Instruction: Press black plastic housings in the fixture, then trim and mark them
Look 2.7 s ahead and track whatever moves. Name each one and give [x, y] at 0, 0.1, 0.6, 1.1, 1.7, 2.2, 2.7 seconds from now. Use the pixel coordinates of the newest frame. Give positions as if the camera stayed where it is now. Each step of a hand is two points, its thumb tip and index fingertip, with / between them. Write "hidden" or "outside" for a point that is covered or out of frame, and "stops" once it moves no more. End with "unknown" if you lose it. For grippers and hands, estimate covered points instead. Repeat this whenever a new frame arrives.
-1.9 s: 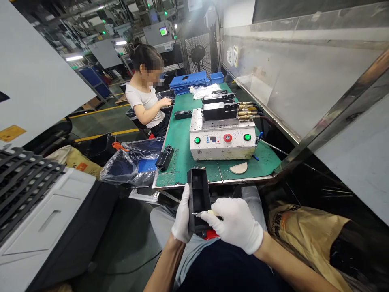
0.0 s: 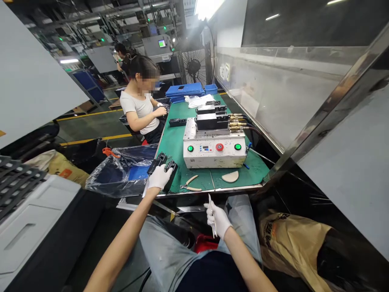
black plastic housing: [156, 164] [158, 163] [130, 162] [86, 214] [115, 203] [126, 205] [138, 213]
cream-handled trimming knife: [212, 215] [217, 224] [210, 218] [170, 223] [180, 225] [188, 211] [192, 220]
left hand: [171, 168]/[167, 167] [162, 164]/[159, 162] [144, 163]/[142, 162] [99, 205]/[122, 186] [116, 204]/[132, 186] [119, 199]/[140, 190] [143, 193]/[162, 194]
right hand: [211, 196]/[205, 209] [212, 205]/[208, 214] [206, 211]/[202, 217] [167, 222]/[164, 222] [174, 222]/[171, 226] [185, 211]/[182, 211] [185, 219]/[190, 223]

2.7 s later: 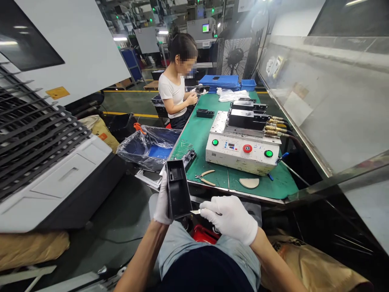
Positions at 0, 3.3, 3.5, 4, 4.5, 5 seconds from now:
black plastic housing: [178, 190] [203, 212] [204, 213] [204, 208] [205, 208] [206, 222]
cream-handled trimming knife: [207, 213] [214, 203] [214, 207] [215, 211] [208, 215] [221, 193]
left hand: [166, 172]/[181, 178] [189, 190]/[192, 202] [191, 191]/[192, 204] [194, 194]/[194, 201] [190, 191]/[199, 197] [194, 192]/[204, 192]
right hand: [201, 209]/[203, 214] [212, 191]/[202, 203] [211, 188]/[204, 204] [211, 191]/[207, 210] [205, 202]/[202, 222] [214, 186]/[219, 202]

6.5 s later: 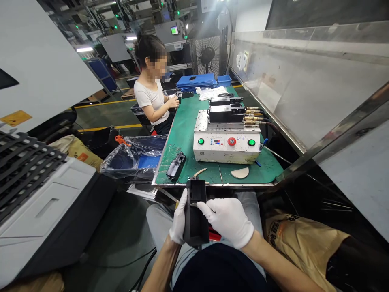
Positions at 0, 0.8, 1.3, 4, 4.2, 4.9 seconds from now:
black plastic housing: [197, 212] [196, 202] [195, 196] [191, 213] [185, 206] [178, 218]
cream-handled trimming knife: [207, 208] [207, 221] [206, 221] [232, 200] [234, 207] [217, 176]
left hand: [187, 190]/[198, 191] [188, 183]/[200, 188] [188, 180]/[199, 186] [197, 207]/[192, 198] [190, 208]/[178, 194] [178, 216]/[187, 210]
right hand: [200, 202]/[211, 215] [199, 215]/[213, 229] [199, 221]/[212, 229] [230, 188]/[227, 192] [231, 193]/[227, 198] [235, 163]/[242, 157]

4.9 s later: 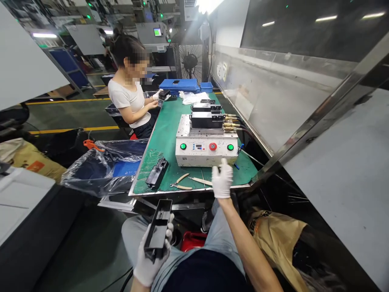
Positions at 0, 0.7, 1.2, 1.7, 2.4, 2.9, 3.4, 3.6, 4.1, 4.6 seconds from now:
black plastic housing: [159, 229] [178, 223] [184, 224] [188, 225] [184, 222] [182, 220] [173, 210] [164, 196] [166, 193] [157, 189]
blue marker pen: [241, 148] [237, 163] [214, 185] [204, 188] [197, 197] [194, 207] [199, 223] [185, 247] [196, 240] [201, 230]
left hand: [158, 227]/[169, 219] [187, 232]/[179, 217] [188, 245]/[186, 223] [188, 250]/[187, 222] [189, 242]/[183, 218] [190, 236]/[182, 214] [179, 210]/[174, 203] [169, 193]/[165, 190] [172, 190]/[170, 189] [143, 185]/[161, 182]
right hand: [216, 167]/[222, 161] [235, 154]/[229, 159] [211, 176]/[209, 185] [199, 178]/[196, 187] [190, 193]/[188, 199] [189, 202]/[186, 208] [192, 217]/[187, 221] [184, 243]/[174, 240] [193, 236]/[185, 233] [198, 228]/[192, 221]

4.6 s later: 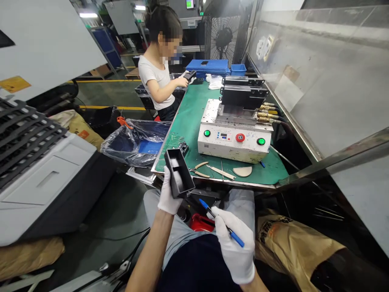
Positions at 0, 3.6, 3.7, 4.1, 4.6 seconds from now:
black plastic housing: [183, 149] [183, 149] [184, 145] [164, 154] [164, 163]
black plastic housing: [179, 172] [183, 123] stops
blue marker pen: [221, 222] [232, 195] [221, 193] [195, 210] [196, 223]
left hand: [166, 166]/[182, 166] [190, 143]/[184, 140] [189, 153]/[183, 148] [173, 154]/[170, 148] [179, 157]/[175, 151]
right hand: [218, 219]/[213, 212] [225, 189]/[220, 186] [215, 191]/[210, 186] [194, 208]/[186, 198] [193, 218]/[183, 208]

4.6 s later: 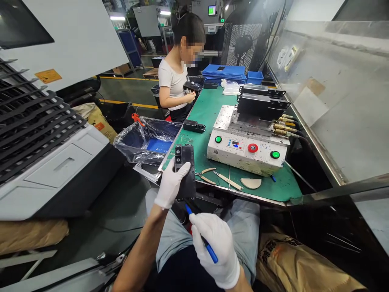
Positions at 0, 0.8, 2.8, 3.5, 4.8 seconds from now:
black plastic housing: [185, 173] [172, 178] [179, 226] [205, 216] [203, 208]
blue marker pen: [201, 234] [208, 232] [250, 185] [245, 193] [223, 206]
left hand: [190, 162]/[185, 154] [174, 165]/[185, 156] [187, 198]/[200, 218] [210, 226]/[209, 206] [209, 213]/[210, 192]
right hand: [198, 227]/[190, 216] [204, 227]/[196, 222] [245, 177]/[235, 180] [237, 184]/[227, 190] [215, 201]/[209, 203]

